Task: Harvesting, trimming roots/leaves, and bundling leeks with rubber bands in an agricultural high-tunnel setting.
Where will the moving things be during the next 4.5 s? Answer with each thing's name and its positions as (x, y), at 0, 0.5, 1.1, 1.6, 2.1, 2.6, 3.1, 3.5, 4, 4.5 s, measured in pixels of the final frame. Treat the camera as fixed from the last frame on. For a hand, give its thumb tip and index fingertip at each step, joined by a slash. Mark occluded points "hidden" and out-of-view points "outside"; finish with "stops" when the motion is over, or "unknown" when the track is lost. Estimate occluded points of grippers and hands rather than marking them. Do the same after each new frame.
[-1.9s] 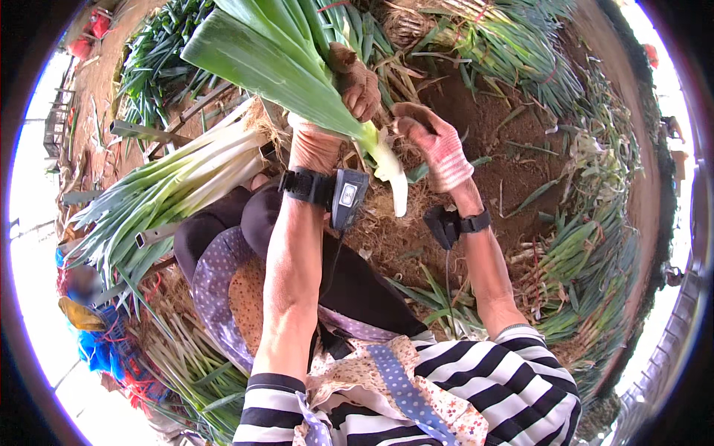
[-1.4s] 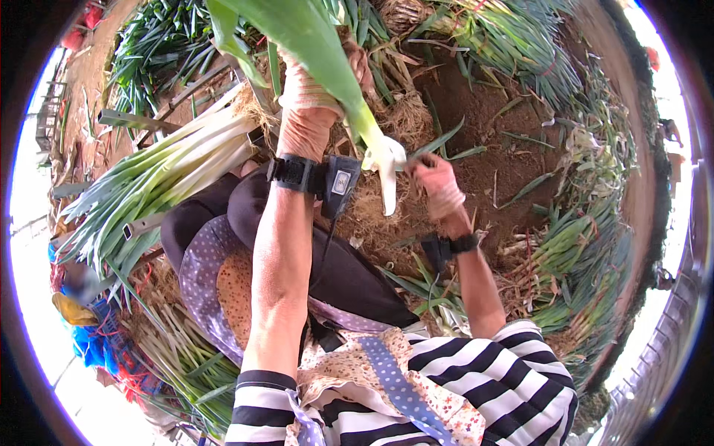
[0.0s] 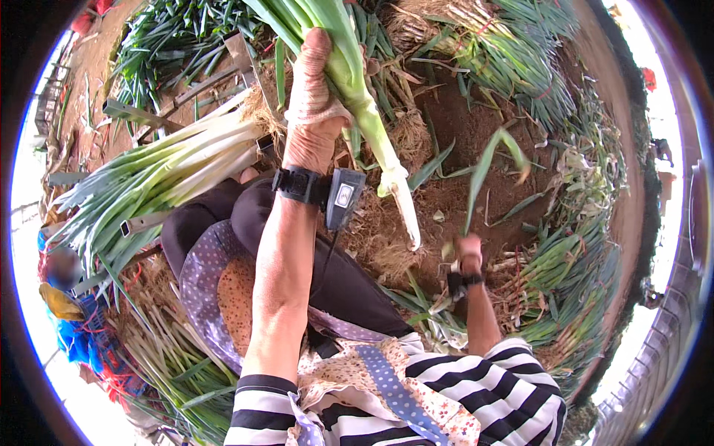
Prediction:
large leek with white stalk: (357, 98) (371, 109) (352, 97) (353, 113) (364, 100) (339, 99) (333, 102) (336, 114) (323, 109) (350, 109)
long green leek leaf: (483, 165) (481, 183) (473, 230) stops
left hand: (315, 35)/(347, 35) (342, 48)/(368, 51) (334, 40)/(343, 46) (341, 55)/(348, 54) (358, 58)/(337, 40) (314, 35)/(313, 38) (259, 35)/(318, 41) (262, 43)/(332, 50) (234, 46)/(312, 46) (267, 56)/(328, 43)
right hand: (456, 238)/(459, 242) (400, 140)/(408, 105) (406, 228)/(408, 210) (376, 167)/(371, 167) (369, 130)/(384, 96) (387, 255)/(387, 253) (450, 287)/(449, 274) (368, 175)/(365, 165) (430, 295)/(430, 295) (373, 136)/(399, 106)

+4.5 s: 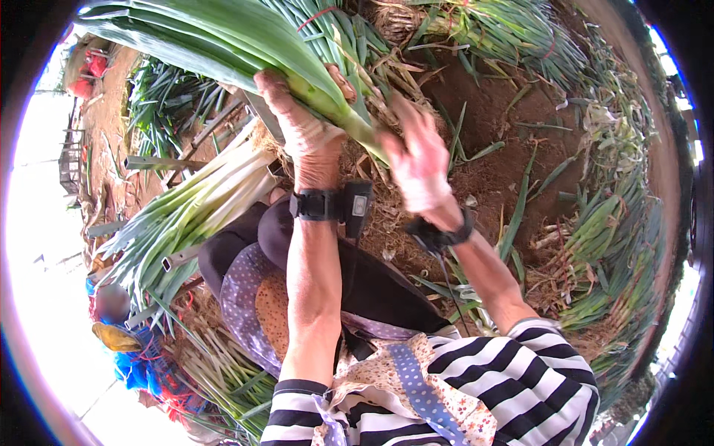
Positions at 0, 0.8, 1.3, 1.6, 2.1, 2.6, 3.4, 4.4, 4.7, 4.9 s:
large leek with white stalk: (344, 115) (337, 131) (329, 136) (327, 136) (305, 113) (313, 107) (302, 94) (129, 191) (151, 188) (169, 172)
white strip of leek skin: hidden hidden (398, 186) (423, 219) (428, 172) (430, 118) hidden (370, 118) stops
left hand: (248, 88)/(308, 56) (233, 93)/(315, 63) (226, 93)/(311, 60) (225, 91)/(305, 56) (207, 84)/(277, 63) (237, 77)/(251, 72) (235, 86)/(251, 80) (106, 210)/(116, 198) (166, 203)/(156, 193) (177, 197)/(167, 189)
right hand: (381, 134)/(398, 99) (374, 175)/(374, 120) (406, 209)/(396, 172) (445, 254)/(434, 245) (480, 316)/(479, 306) (432, 188)/(444, 156) (455, 178)/(471, 152) (205, 144)/(192, 132) (225, 139)/(215, 133) (237, 136)/(227, 131)

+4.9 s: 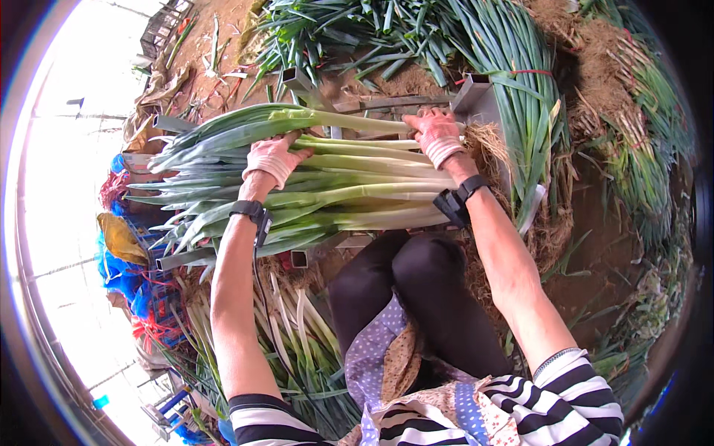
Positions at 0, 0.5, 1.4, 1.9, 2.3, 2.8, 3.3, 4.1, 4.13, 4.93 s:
large leek with white stalk: (312, 117) (325, 129) (320, 139) (330, 145) (332, 150) (326, 147) (332, 152) stops
left hand: (310, 151)/(296, 132) (314, 162)/(292, 161) (310, 136)/(301, 130) (308, 139)/(298, 126) (315, 143)/(305, 141) (307, 145)/(307, 136) (317, 162)/(312, 143) stops
right hand: (415, 134)/(406, 120) (416, 142)/(412, 134) (415, 146)/(415, 138) (406, 160)/(410, 139) (408, 164)/(411, 142) (400, 162)/(407, 147) (404, 163)/(410, 146) (393, 193)/(398, 188) (392, 193)/(397, 187) (450, 146)/(454, 148)

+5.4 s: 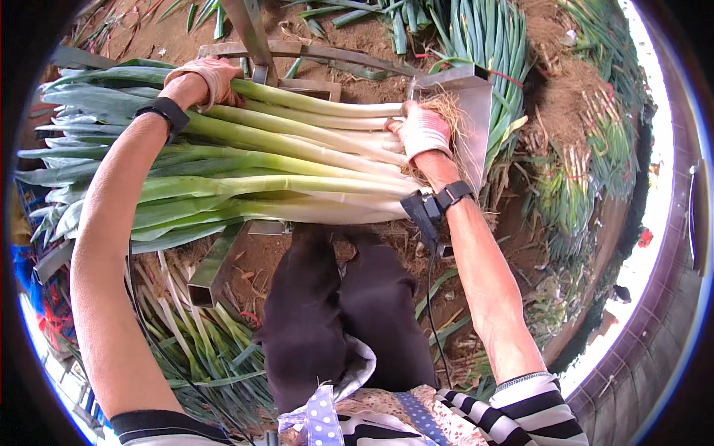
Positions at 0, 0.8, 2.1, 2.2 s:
left hand: (228, 97)/(234, 76) (235, 99)/(239, 66) (267, 130)/(251, 123) (267, 131)/(252, 125)
right hand: (391, 126)/(406, 116) (395, 124)/(398, 122) (377, 154)/(395, 114) (378, 155)/(396, 112)

